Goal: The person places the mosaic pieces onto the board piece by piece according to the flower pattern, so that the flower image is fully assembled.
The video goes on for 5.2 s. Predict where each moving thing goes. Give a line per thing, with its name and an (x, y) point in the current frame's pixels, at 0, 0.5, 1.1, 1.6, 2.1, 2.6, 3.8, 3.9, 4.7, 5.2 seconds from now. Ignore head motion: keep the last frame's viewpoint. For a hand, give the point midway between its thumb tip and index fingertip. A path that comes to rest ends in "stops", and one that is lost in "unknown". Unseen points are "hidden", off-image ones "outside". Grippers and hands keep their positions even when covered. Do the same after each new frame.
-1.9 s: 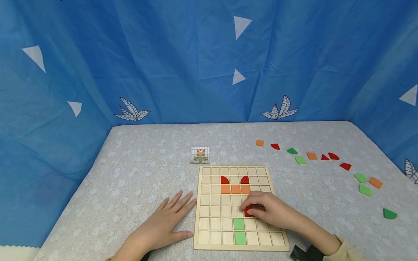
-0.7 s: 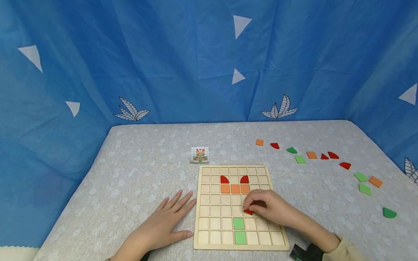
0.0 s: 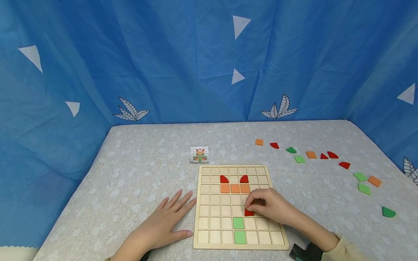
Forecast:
light green square tile: (360, 176) (360, 176) (360, 176) (360, 176) (358, 177) (355, 175) (349, 168) (346, 166) (265, 185) (240, 205)
orange square tile: (374, 181) (374, 181) (374, 181) (374, 181) (374, 181) hidden (362, 183) stops
right hand: (247, 211) (247, 210) (276, 185) unknown

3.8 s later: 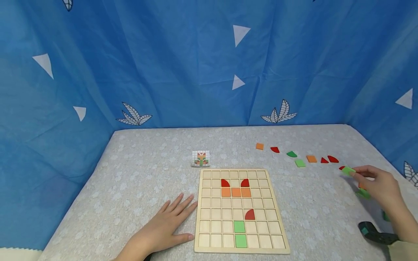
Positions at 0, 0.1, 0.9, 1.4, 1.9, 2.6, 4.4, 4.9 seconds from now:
light green square tile: (348, 171) (346, 169) (265, 187) (240, 208) (238, 211) stops
dark green quarter-circle tile: (385, 216) (385, 216) (385, 216) (385, 216) (385, 216) (385, 216) (385, 216) (372, 207)
right hand: (356, 174) (351, 171) (268, 188) (242, 209) (239, 214) (238, 213) unknown

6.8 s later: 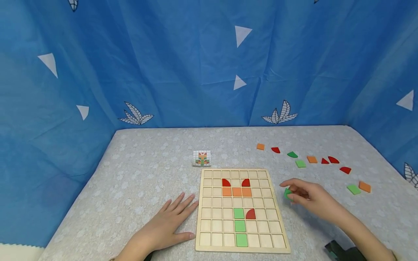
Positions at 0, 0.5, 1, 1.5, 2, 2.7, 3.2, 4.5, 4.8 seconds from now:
dark green quarter-circle tile: (287, 192) (262, 196) (252, 199) (248, 200) stops
right hand: (286, 193) (264, 197) (253, 200) (250, 204) (253, 206) (252, 203) (250, 203) (249, 201) (250, 200)

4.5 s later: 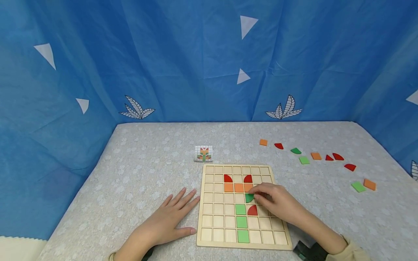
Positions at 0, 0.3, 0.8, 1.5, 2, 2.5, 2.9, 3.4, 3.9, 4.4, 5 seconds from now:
light green square tile: (304, 160) (304, 160) (302, 160) (300, 161) (296, 162) (296, 164) (291, 161) (283, 158) (273, 165) (270, 192) (264, 209)
right hand: (251, 198) (252, 197) (296, 170) (300, 168) (298, 164) (298, 165) (297, 162) (287, 159) (276, 166) (272, 191) (268, 208)

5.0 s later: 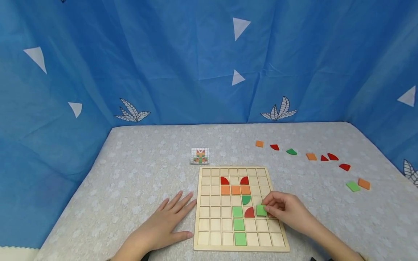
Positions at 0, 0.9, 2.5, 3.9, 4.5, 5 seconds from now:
light green square tile: (353, 186) (353, 186) hidden (347, 183) (329, 171) (296, 173)

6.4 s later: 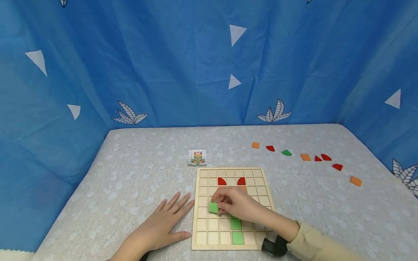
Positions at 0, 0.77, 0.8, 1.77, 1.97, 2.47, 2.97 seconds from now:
right hand: (214, 208) (213, 212) (213, 212) (293, 160) (332, 156) (374, 163) unknown

